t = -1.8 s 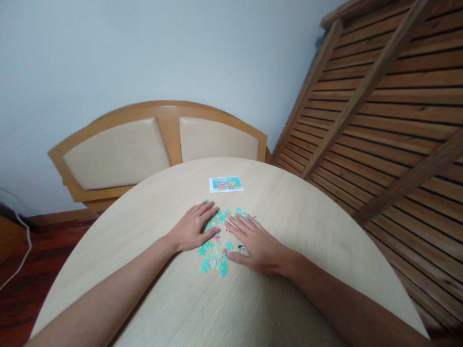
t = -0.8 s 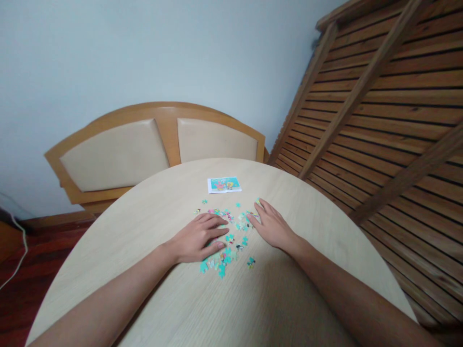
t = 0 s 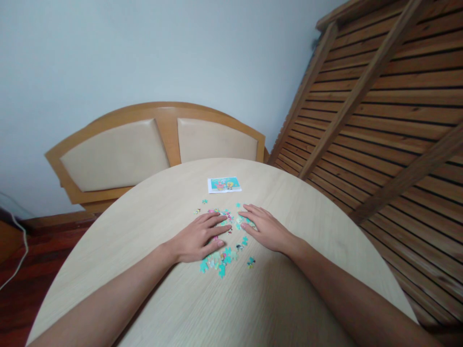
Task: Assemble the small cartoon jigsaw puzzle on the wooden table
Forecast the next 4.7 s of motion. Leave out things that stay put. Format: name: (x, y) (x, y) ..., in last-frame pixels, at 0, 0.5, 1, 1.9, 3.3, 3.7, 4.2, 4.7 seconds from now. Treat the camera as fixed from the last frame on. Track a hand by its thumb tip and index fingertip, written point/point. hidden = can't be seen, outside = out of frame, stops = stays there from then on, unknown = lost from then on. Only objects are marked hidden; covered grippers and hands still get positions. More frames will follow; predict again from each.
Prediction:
pile of turquoise jigsaw pieces: (229, 238) (227, 239) (227, 239) (224, 239) (219, 236) (221, 236) (223, 232) (225, 228)
left hand: (224, 243)/(234, 228) (222, 238)/(231, 230) (221, 234)/(227, 231) (215, 233)/(223, 222) (206, 225)/(207, 207) (215, 226)/(219, 211) (218, 228)/(223, 209) (220, 230)/(225, 214)
right hand: (242, 225)/(238, 214) (237, 242)/(229, 235) (237, 246)/(230, 243) (235, 255)/(225, 228) (227, 281)/(214, 247) (226, 278)/(215, 244) (227, 286)/(207, 254) (217, 282)/(212, 241)

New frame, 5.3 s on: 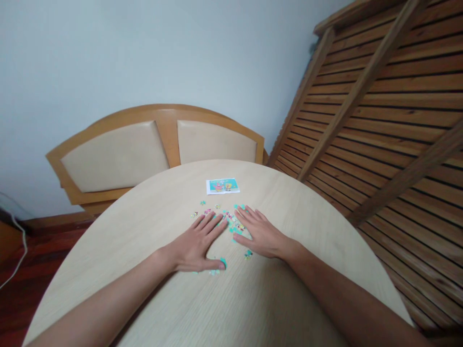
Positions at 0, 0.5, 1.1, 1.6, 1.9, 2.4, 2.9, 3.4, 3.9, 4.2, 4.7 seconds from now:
pile of turquoise jigsaw pieces: (227, 232) (224, 233) (226, 237) (221, 227) (219, 228) (223, 226) (219, 217) (220, 219) (221, 213) (225, 215) (226, 211)
left hand: (224, 270)/(229, 223) (220, 239)/(224, 217) (225, 258)/(233, 228) (216, 219)/(216, 207) (205, 205)/(209, 200) (220, 238)/(216, 208) (217, 218)/(213, 206) (214, 240)/(213, 206) (219, 222)/(218, 203) (220, 235)/(219, 208) (224, 240)/(231, 220)
right hand: (233, 238)/(233, 212) (217, 264)/(222, 228) (227, 221)/(226, 207) (207, 263)/(215, 224) (213, 237)/(218, 214) (225, 262)/(223, 218) (216, 228)/(224, 204) (227, 241)/(227, 206) (222, 231)/(223, 204) (232, 237)/(230, 206) (234, 235)/(230, 215)

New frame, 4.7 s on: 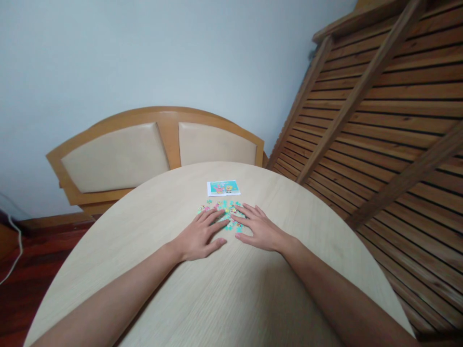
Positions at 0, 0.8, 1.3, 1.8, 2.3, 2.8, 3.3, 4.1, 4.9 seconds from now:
pink and white jigsaw piece: hidden (236, 221) (237, 232) (238, 242) (236, 243) (236, 243) (236, 243) (237, 244) (237, 247)
left hand: (225, 242)/(232, 222) (226, 244)/(231, 231) (227, 249)/(235, 240) (227, 261)/(240, 250) (231, 259)/(238, 250) (224, 231)/(225, 218) (224, 229)/(227, 214) (225, 258)/(240, 249) (227, 266)/(239, 254)
right hand: (235, 237)/(230, 217) (239, 223)/(235, 217) (241, 232)/(235, 232) (245, 221)/(241, 221) (248, 220)/(241, 218) (234, 232)/(225, 221) (232, 233)/(224, 217) (242, 235)/(228, 222) (240, 237)/(231, 236)

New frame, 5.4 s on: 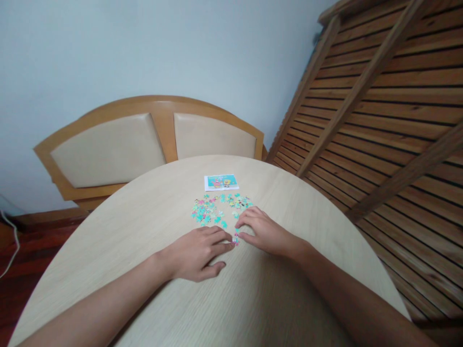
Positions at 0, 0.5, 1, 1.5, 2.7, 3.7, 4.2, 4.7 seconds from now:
pink and white jigsaw piece: (236, 243) (237, 243) (238, 243) (239, 244) (235, 246) (227, 246) (227, 246) (228, 241)
pink jigsaw piece: hidden hidden hidden hidden hidden (230, 218) (236, 229) (239, 231)
left hand: (224, 267)/(238, 249) (225, 268)/(239, 249) (226, 269)/(240, 250) (228, 269)/(241, 250) (225, 247)/(232, 237) (220, 236)/(232, 221) (221, 239)/(229, 230) (222, 249)/(233, 244)
right hand: (238, 235)/(236, 231) (240, 237)/(239, 232) (245, 239)/(243, 237) (244, 241)/(243, 239) (238, 241)/(232, 245) (235, 231)/(229, 219) (237, 230)/(230, 225) (237, 237)/(238, 229)

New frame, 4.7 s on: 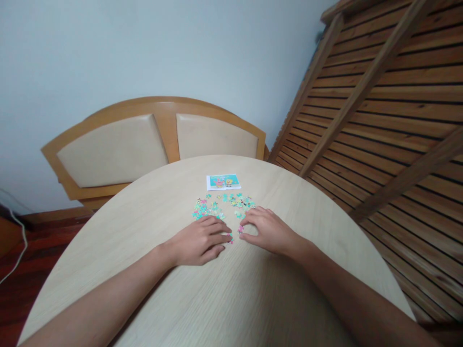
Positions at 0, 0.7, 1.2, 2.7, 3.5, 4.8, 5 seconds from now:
pink jigsaw piece: (241, 230) (242, 229) (241, 230) (236, 233) (234, 240) stops
left hand: (224, 248)/(235, 243) (222, 245)/(234, 238) (223, 244)/(234, 237) (222, 246)/(232, 243) (222, 244)/(233, 244) (221, 243)/(230, 241) (202, 216)/(206, 213)
right hand: (240, 236)/(241, 228) (246, 229)/(239, 225) (241, 230)/(238, 226) (236, 238)/(229, 231) (235, 244)/(230, 238) (238, 245)/(232, 242) (238, 245)/(231, 242)

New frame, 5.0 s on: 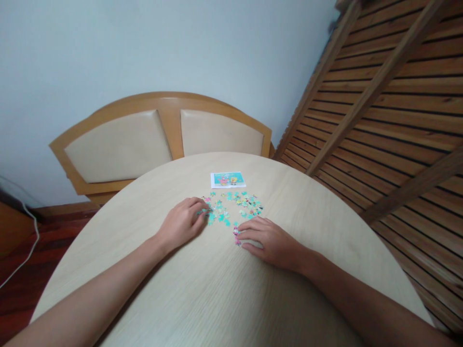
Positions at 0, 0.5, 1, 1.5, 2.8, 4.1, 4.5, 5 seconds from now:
pink jigsaw piece: (208, 200) (206, 199) (201, 198) (195, 195) (219, 240) (228, 244) (231, 242) (232, 242)
left hand: (206, 214)/(210, 211) (203, 211)/(209, 195) (196, 209)/(200, 192) (191, 205)/(192, 188) (218, 243)/(225, 235) (231, 247)/(230, 243) (232, 244)/(231, 240) (233, 247)/(233, 242)

